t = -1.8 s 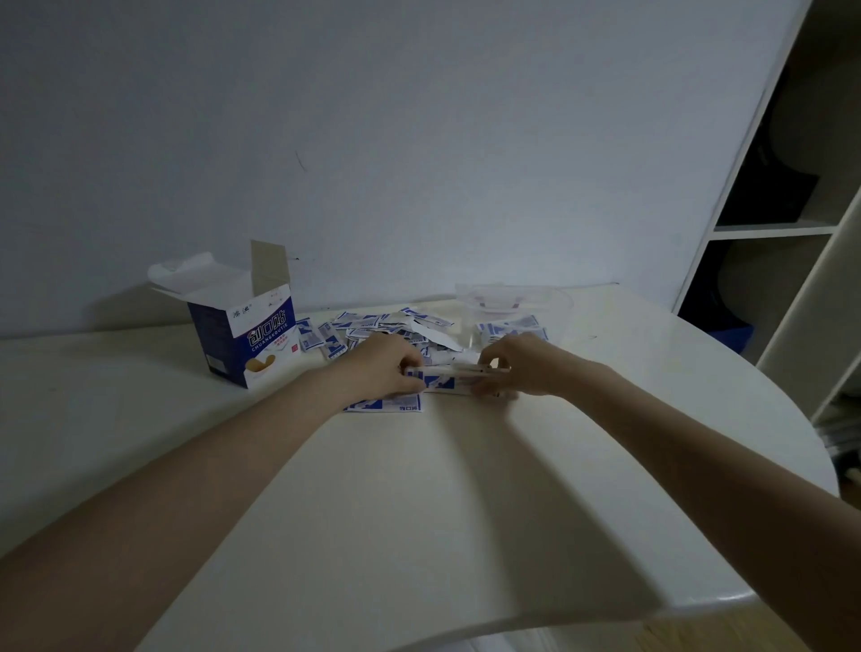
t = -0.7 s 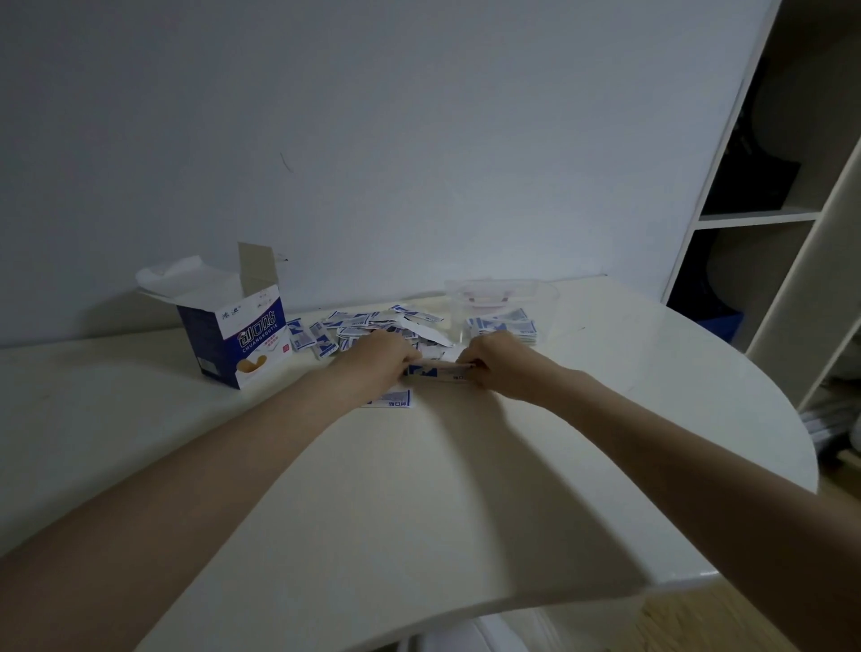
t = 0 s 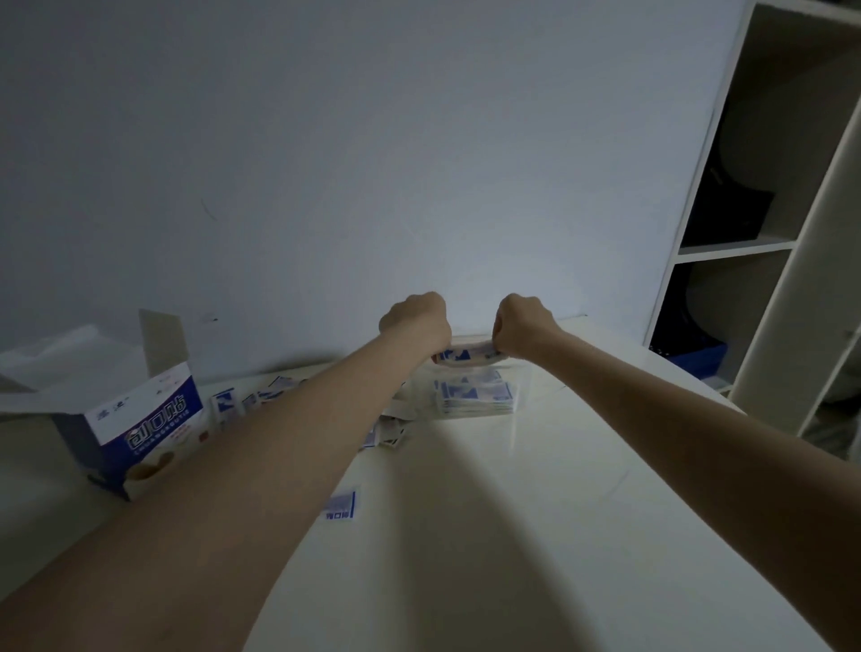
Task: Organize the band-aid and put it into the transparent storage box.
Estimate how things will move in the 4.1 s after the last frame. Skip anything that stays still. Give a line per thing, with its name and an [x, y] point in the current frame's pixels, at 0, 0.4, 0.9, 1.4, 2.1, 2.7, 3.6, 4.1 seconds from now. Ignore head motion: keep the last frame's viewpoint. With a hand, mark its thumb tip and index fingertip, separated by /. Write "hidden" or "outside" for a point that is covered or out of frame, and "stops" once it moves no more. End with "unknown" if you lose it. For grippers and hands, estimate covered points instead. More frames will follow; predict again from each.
blue-and-white wrapped band-aid: [332, 507] hidden hidden hidden [312, 501] [390, 424] hidden hidden
stack of blue-and-white band-aids: hidden hidden hidden hidden hidden [372, 419] [382, 407] [381, 460]
left hand: [428, 341]/[431, 339] [445, 349]/[442, 342] [456, 358]/[449, 367] [450, 343]/[445, 345] [278, 469]/[289, 437] [315, 439]/[335, 433] [307, 390]/[321, 376] [309, 453]/[332, 419]
right hand: [501, 339]/[498, 334] [500, 348]/[494, 344] [494, 356]/[499, 360] [497, 349]/[500, 355] [297, 525]/[301, 481] [382, 427]/[394, 443] [385, 400]/[382, 385] [382, 450]/[370, 437]

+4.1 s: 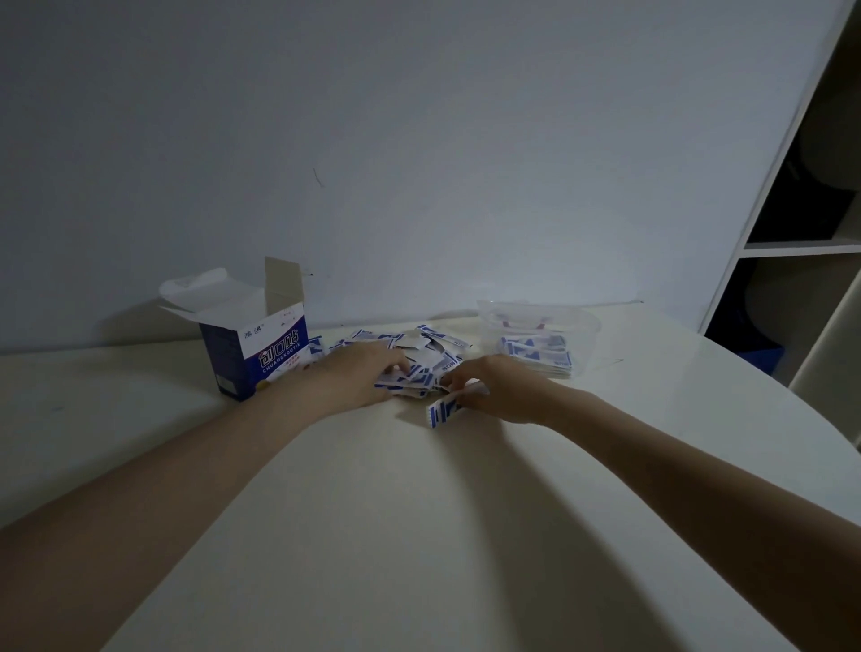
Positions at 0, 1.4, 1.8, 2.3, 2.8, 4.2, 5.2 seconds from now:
stack of blue-and-white band-aids: [455, 402] [464, 355] [429, 342] [460, 341] [464, 347] [448, 364] [518, 402]
left hand: [394, 390]/[411, 365] [390, 378]/[379, 377] [396, 339]/[388, 344] [384, 345]/[383, 342] [389, 361]/[393, 361] [423, 380]/[421, 385] [492, 412]/[480, 397]
right hand: [458, 393]/[445, 382] [465, 345]/[465, 360] [425, 347]/[415, 344] [456, 335]/[466, 313] [463, 345]/[455, 352] [451, 374]/[438, 370] [540, 425]/[543, 402]

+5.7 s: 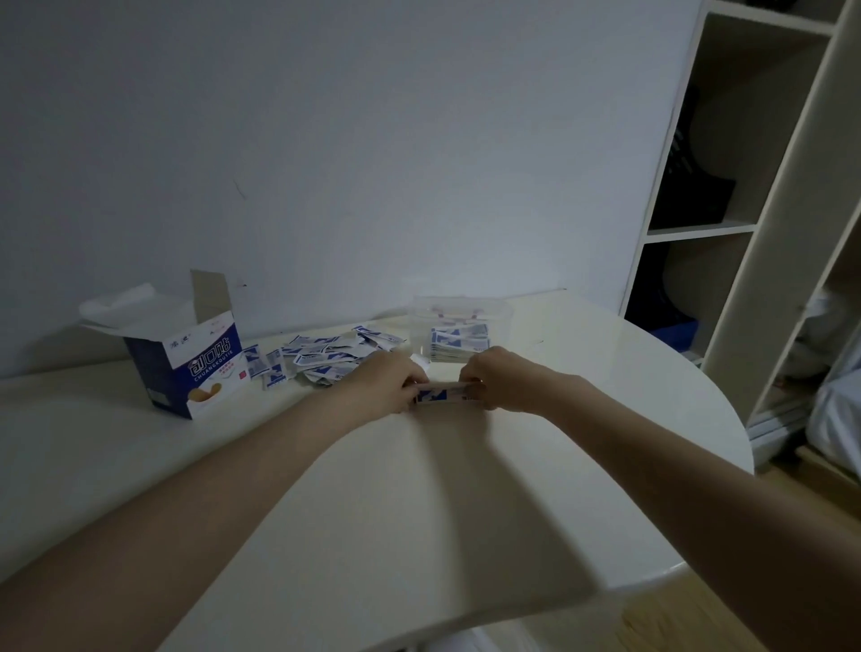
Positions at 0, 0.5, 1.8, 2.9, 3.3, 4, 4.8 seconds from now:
stack of blue-and-white band-aids: [445, 393] [459, 294] [462, 329] hidden hidden hidden hidden
stack of blue-and-white band-aids: hidden hidden hidden hidden [330, 380] [332, 348] [338, 344]
blue-and-white wrapped band-aid: hidden [361, 405] [361, 405] [338, 415] [340, 448] stops
left hand: [415, 383]/[422, 393] [423, 282]/[426, 282] [441, 301]/[444, 315] [348, 427]/[319, 407] [328, 395]/[321, 394] [334, 361]/[335, 360] [323, 329]/[333, 366]
right hand: [470, 384]/[472, 394] [472, 288]/[475, 286] [477, 330]/[487, 332] [409, 372]/[407, 372] [373, 356]/[379, 350] [384, 334]/[386, 314] [356, 327]/[353, 326]

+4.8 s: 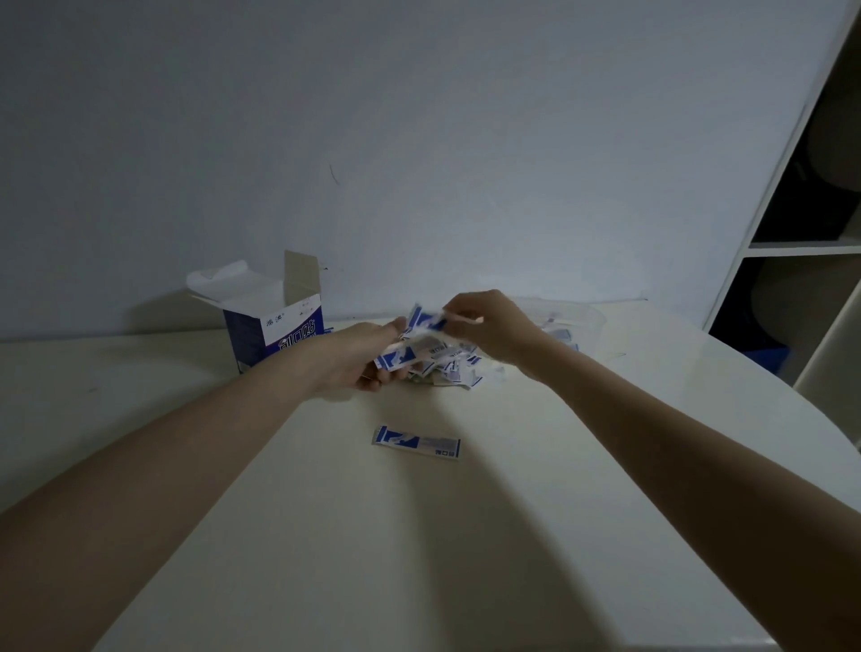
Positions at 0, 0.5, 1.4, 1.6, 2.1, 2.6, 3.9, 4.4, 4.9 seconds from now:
stack of blue-and-white band-aids: [422, 337] [459, 389] [465, 371] [458, 376] [457, 389] [447, 383] [541, 290] [547, 323] [551, 333]
blue-and-white wrapped band-aid: [417, 442] [419, 442] [432, 382] hidden hidden hidden hidden hidden hidden
left hand: [408, 321]/[415, 359] [406, 447]/[406, 419] [420, 369]/[423, 359] [430, 364]/[437, 360] [431, 393]/[425, 397] [426, 384]/[430, 383] [513, 279]/[503, 274] [517, 304]/[517, 310] [519, 315]/[524, 319]
right hand: [443, 322]/[438, 321] [466, 389]/[472, 391] [469, 362]/[471, 359] [467, 370]/[465, 371] [483, 408]/[487, 388] [479, 375]/[459, 373] [571, 286]/[566, 286] [577, 310]/[570, 307] [566, 317]/[569, 314]

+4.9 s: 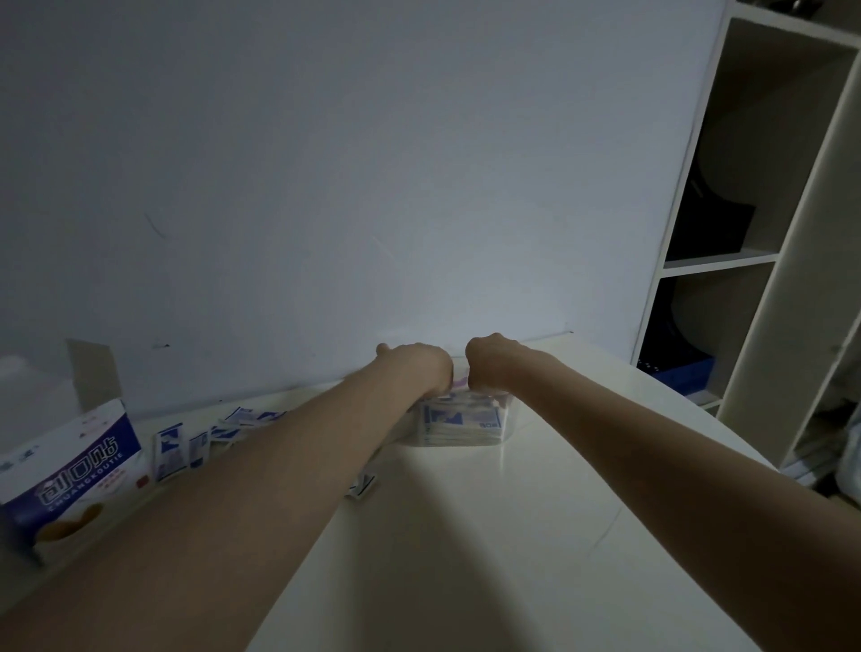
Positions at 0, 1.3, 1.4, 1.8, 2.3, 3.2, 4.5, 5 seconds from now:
stack of blue-and-white band-aids: hidden hidden hidden [287, 482] [340, 425] [292, 407] [277, 407] [300, 474]
left hand: [422, 380]/[425, 389] [273, 497]/[283, 461] [273, 500]/[279, 456] [252, 510]/[256, 488] [239, 453]/[244, 458] [275, 447]/[254, 424] [259, 448]/[267, 437] [256, 502]/[275, 462]
right hand: [477, 377]/[480, 373] [307, 488]/[326, 461] [320, 482]/[332, 459] [279, 481]/[294, 452] [330, 457]/[327, 427] [268, 420]/[268, 414] [270, 395]/[272, 427] [310, 462]/[303, 443]

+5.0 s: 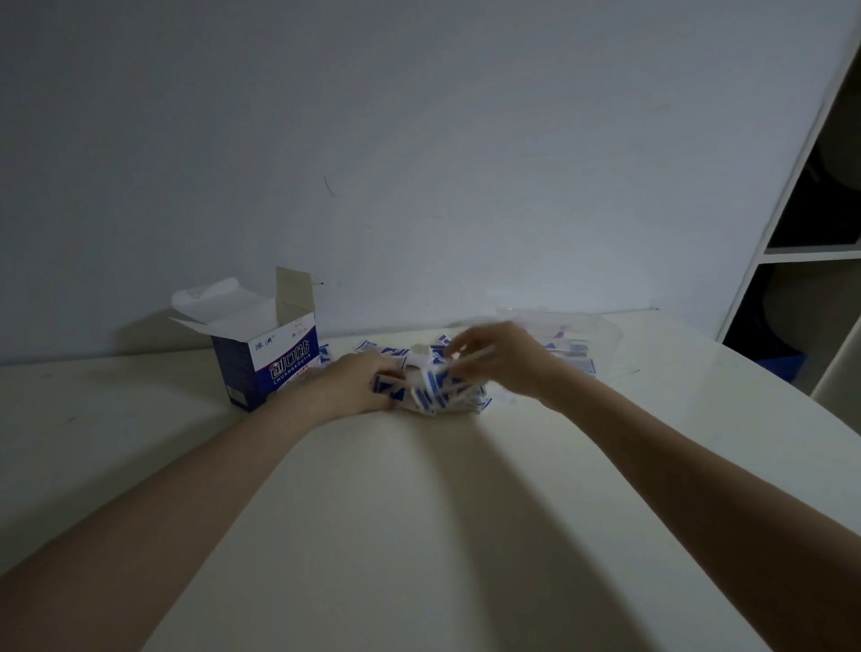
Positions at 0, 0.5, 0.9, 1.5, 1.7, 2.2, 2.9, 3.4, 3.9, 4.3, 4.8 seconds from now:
stack of blue-and-white band-aids: [441, 382] [436, 384] [453, 403] [446, 354] [426, 340] [450, 384] [503, 406] [507, 404] [514, 408] [550, 290] [557, 343]
white-backed wrapped band-aid: hidden hidden hidden [405, 390] [418, 424] [418, 424] [418, 424] [418, 424] [418, 424] [418, 424] hidden
left hand: [400, 403]/[409, 378] [397, 371]/[396, 378] [397, 393]/[400, 372] [389, 356]/[373, 365] [402, 360]/[386, 365] [445, 381]/[438, 377] [486, 416]/[478, 400] [486, 410]/[488, 400] [474, 413]/[472, 422] [512, 289]/[511, 291] [518, 328]/[522, 330]
right hand: [449, 374]/[444, 360] [447, 381]/[448, 370] [466, 386]/[453, 373] [455, 350]/[452, 337] [437, 342]/[434, 326] [469, 377]/[456, 366] [525, 415]/[528, 399] [538, 411]/[534, 411] [538, 403]/[540, 410] [578, 284]/[574, 281] [589, 333]/[592, 328]

